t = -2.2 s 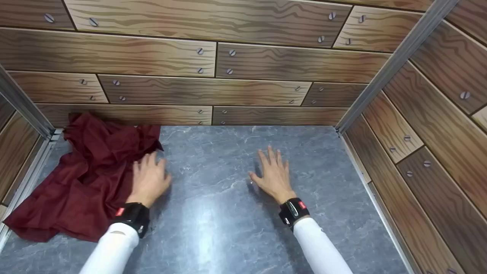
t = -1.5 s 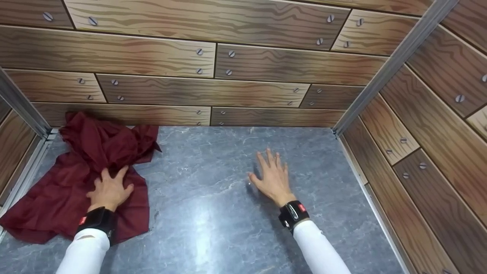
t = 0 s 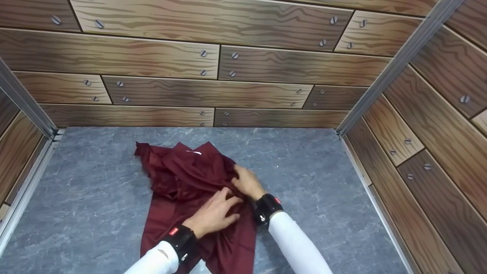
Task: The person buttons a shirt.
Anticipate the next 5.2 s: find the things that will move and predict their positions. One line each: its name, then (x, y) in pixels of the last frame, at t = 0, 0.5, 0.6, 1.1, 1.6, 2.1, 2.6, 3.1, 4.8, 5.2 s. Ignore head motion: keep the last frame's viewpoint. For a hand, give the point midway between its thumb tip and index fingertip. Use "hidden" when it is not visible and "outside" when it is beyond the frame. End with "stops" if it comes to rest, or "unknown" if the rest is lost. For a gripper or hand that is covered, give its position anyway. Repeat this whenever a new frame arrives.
maroon short-sleeved shirt: (198, 204) (211, 207) (211, 206) (212, 205) (212, 205) (214, 205) (213, 203) (216, 192) (224, 199) (223, 198)
left hand: (246, 207) (183, 155) (175, 151) (171, 151) (214, 164) (182, 166) (178, 162) (167, 125) (177, 203) (198, 171)
right hand: (241, 176) (262, 176) (265, 169) (269, 162) (238, 166) (264, 160) (266, 166) (291, 139) (288, 188) (247, 172)

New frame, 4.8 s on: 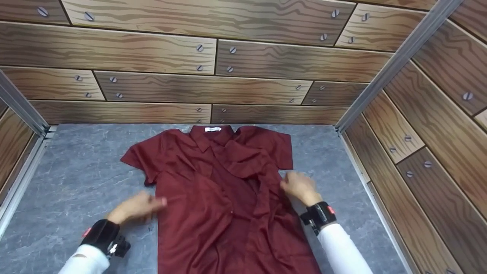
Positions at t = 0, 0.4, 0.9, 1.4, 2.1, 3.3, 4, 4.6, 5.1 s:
left hand: (174, 202) (195, 169) (217, 167) (224, 158) (165, 163) (147, 154) (187, 173) (189, 173) (204, 186)
right hand: (287, 186) (245, 170) (232, 165) (232, 150) (268, 161) (271, 172) (254, 175) (245, 177) (250, 178)

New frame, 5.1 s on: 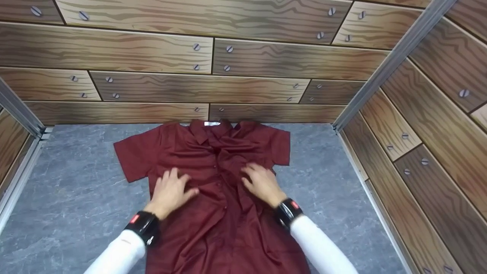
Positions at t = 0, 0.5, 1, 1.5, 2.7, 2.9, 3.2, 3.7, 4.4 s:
left hand: (202, 186) (201, 182) (202, 175) (225, 209) (234, 228) (227, 220) (231, 241) (232, 239) (192, 213)
right hand: (248, 177) (249, 174) (249, 170) (244, 189) (236, 204) (238, 205) (244, 217) (239, 226) (247, 203)

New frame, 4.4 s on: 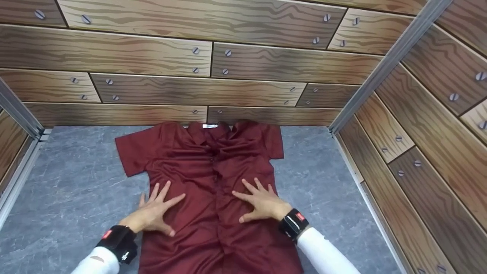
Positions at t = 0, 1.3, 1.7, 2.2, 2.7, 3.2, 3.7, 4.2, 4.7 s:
maroon short-sleeved shirt: (214, 193) (213, 196) (213, 194) (218, 195) (217, 193) (219, 194) (219, 194) (218, 177) (216, 190)
left hand: (190, 214) (162, 186) (177, 167) (187, 175) (185, 170) (165, 191) (170, 207) (161, 174) (165, 204)
right hand: (244, 204) (279, 180) (251, 162) (241, 172) (239, 167) (283, 180) (286, 193) (294, 165) (284, 198)

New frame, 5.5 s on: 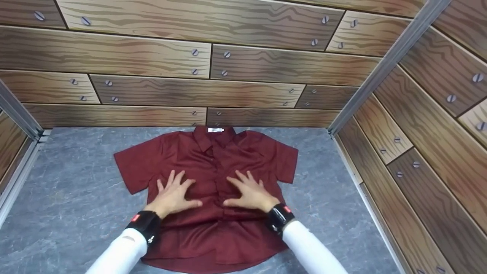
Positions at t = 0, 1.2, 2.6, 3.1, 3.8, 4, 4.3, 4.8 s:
maroon short-sleeved shirt: (215, 197) (215, 212) (217, 208) (217, 203) (216, 202) (216, 204) (217, 206) (216, 211)
left hand: (206, 195) (209, 216) (213, 153) (216, 162) (188, 180) (186, 186) (185, 191) (183, 199)
right hand: (235, 192) (235, 214) (232, 154) (231, 154) (257, 173) (258, 179) unknown

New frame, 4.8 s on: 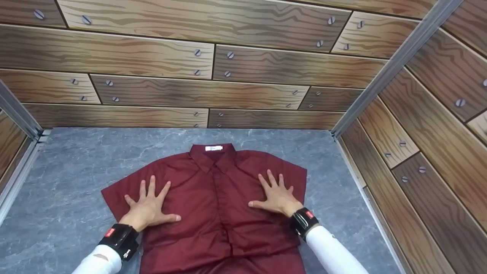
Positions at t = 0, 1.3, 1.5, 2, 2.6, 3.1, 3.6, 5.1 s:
left hand: (184, 201) (217, 165) (216, 167) (215, 167) (217, 171) (216, 173) (214, 173) (218, 170)

